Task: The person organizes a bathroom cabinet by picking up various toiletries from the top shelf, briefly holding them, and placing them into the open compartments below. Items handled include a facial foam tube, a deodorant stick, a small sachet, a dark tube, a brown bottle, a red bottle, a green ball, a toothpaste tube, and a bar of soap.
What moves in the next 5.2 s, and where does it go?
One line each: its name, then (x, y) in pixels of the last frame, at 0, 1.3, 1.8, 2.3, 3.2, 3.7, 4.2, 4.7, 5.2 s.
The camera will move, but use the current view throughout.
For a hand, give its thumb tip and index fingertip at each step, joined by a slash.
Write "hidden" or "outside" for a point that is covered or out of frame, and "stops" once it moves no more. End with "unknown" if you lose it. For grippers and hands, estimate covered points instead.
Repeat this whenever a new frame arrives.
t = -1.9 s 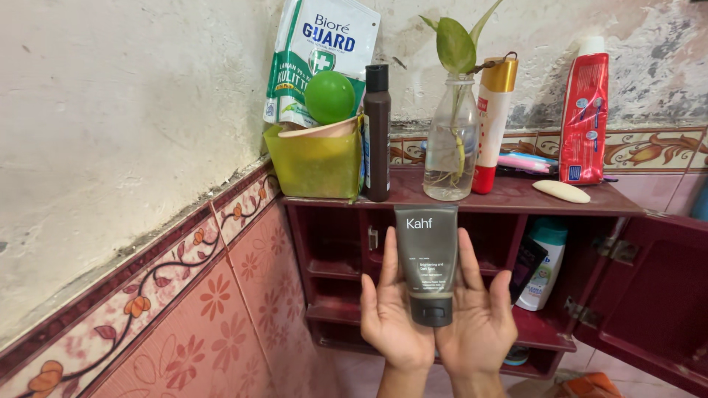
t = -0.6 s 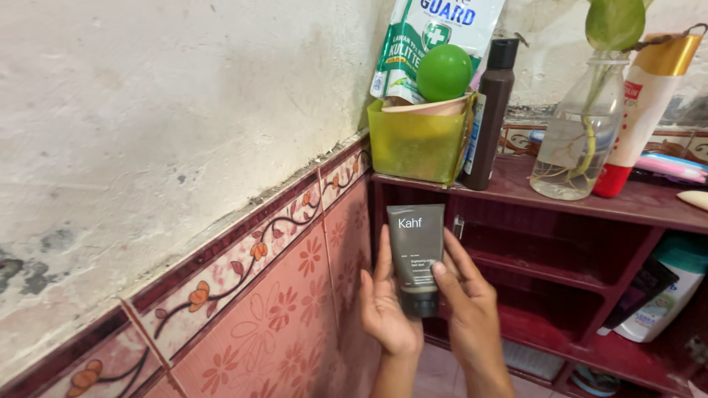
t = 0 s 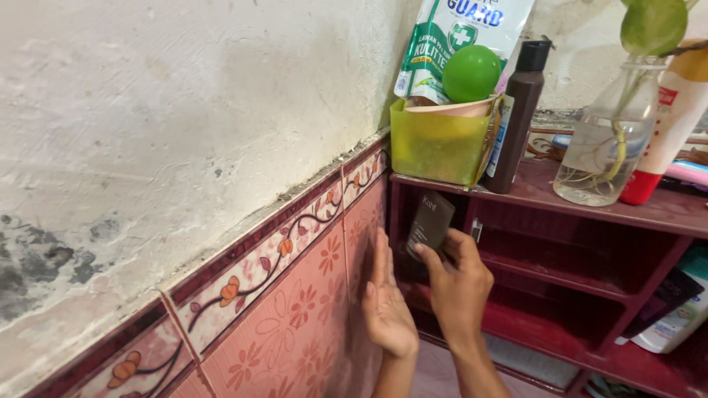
dark grey Kahf facial foam tube: (428, 227) (416, 211) (423, 214) stops
left hand: (369, 286)/(383, 237) (368, 289)/(385, 235) (369, 293)/(382, 238) (374, 296)/(388, 238) (446, 279)/(486, 236) (456, 280)/(496, 235) (413, 281)/(451, 234) (392, 280)/(427, 234) unknown
right hand: (422, 246)/(441, 232) (412, 228)/(428, 204) (417, 228)/(434, 205) (422, 229)/(437, 211) (689, 317)/(591, 253) outside/(600, 242) (670, 194)/(578, 140) (528, 135)/(540, 117) (493, 147)/(506, 111)

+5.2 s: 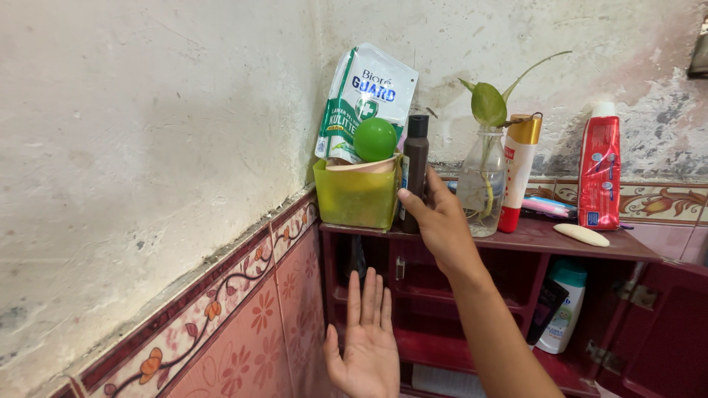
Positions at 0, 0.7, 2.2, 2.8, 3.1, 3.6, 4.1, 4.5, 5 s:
brown Barber Daily shampoo bottle: (414, 172) (431, 170) (472, 203) (499, 298) (505, 331) (517, 343) (535, 346) (572, 358) (601, 367)
right hand: (402, 192)/(408, 161) (410, 193)/(446, 159) (438, 235)/(486, 196) (518, 317)/(506, 278) (529, 350)/(513, 314) (545, 364)/(531, 327) (563, 369)/(548, 330) (601, 385)/(589, 346) (579, 391)/(616, 354)

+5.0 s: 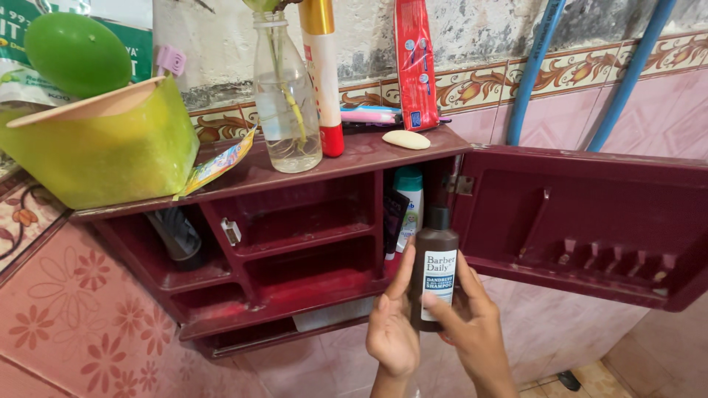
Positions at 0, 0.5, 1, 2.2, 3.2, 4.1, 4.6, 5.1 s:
brown Barber Daily shampoo bottle: (436, 271) (439, 252) (410, 239) stops
left hand: (379, 298)/(412, 245) (350, 300)/(379, 249) (329, 309)/(358, 253) (328, 307)/(359, 252) (310, 323)/(340, 264) (170, 306)/(229, 194) (157, 327)/(215, 212) (156, 336)/(212, 222)
right hand: (425, 295)/(450, 249) (416, 273)/(449, 237) (393, 260)/(428, 229) (401, 265)/(406, 262) (390, 269)/(397, 263) (439, 133)/(358, 112) (323, 113)/(356, 66) (313, 118)/(312, 86)

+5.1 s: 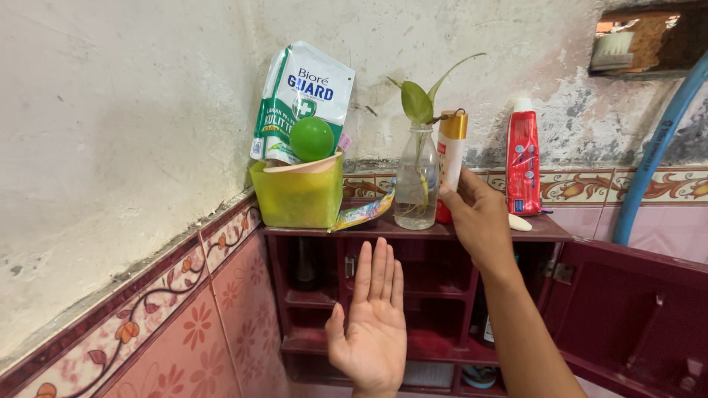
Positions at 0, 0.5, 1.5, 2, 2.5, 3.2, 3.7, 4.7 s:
red and white Eskulin bottle with gold cap: (450, 166) (465, 163) (517, 229) (447, 325) (419, 368) (439, 368) (442, 367) (451, 371)
translucent sliding cabinet panel: (425, 375) (425, 375) (425, 375) (425, 375) (425, 375) (425, 375) (425, 375) (392, 351)
left hand: (334, 304)/(368, 244) (335, 307)/(369, 246) (357, 312)/(388, 257) (376, 338)/(399, 290) (397, 369)/(400, 341) (396, 373)/(390, 342) (394, 389)/(388, 365) (380, 370)/(365, 352)
right hand: (442, 187)/(444, 165) (460, 182)/(458, 164) (521, 272)/(512, 239) (469, 354)/(452, 323) (445, 388)/(433, 362) (454, 390)/(449, 363) (456, 389)/(453, 362) (464, 394)/(461, 365)

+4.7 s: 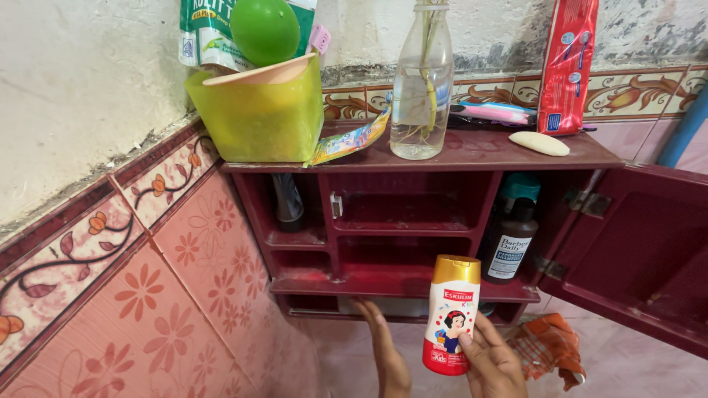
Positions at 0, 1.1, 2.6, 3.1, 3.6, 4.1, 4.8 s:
red and white Eskulin bottle with gold cap: (451, 315) (461, 335) (474, 344) (472, 345) (470, 344) (459, 346) (430, 343)
translucent sliding cabinet panel: (385, 307) (342, 303) (336, 301) stops
left hand: (375, 318)/(359, 297) (379, 330)/(358, 302) (416, 324)/(392, 298) (437, 346)/(429, 310) (416, 327)/(406, 301) (378, 319)/(375, 294) (405, 362)/(405, 331)
right hand: (465, 338)/(462, 309) (475, 358)/(473, 331) (487, 368)/(484, 340) (485, 368)/(483, 340) (484, 368)/(481, 340) (473, 369)/(471, 341) (445, 362)/(442, 333)

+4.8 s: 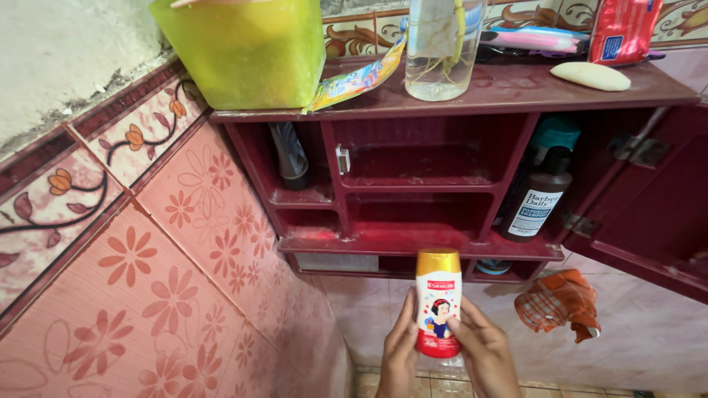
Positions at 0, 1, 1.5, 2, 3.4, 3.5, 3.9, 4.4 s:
red and white Eskulin bottle with gold cap: (438, 304) (438, 305) (439, 306) (434, 276) (418, 263) (418, 263) (412, 263) (406, 263)
left hand: (413, 324)/(413, 293) (396, 313)/(394, 287) (389, 305)/(390, 288) (384, 316)/(386, 299) (398, 325)/(398, 301) (399, 326)/(398, 301) (401, 330)/(400, 302) (395, 333)/(395, 305)
right hand: (453, 323)/(450, 294) (459, 313)/(452, 307) (463, 306)/(451, 307) (455, 283)/(438, 280) (449, 263)/(426, 270) (446, 268)/(427, 273) (402, 286)/(425, 263) (394, 278)/(418, 257)

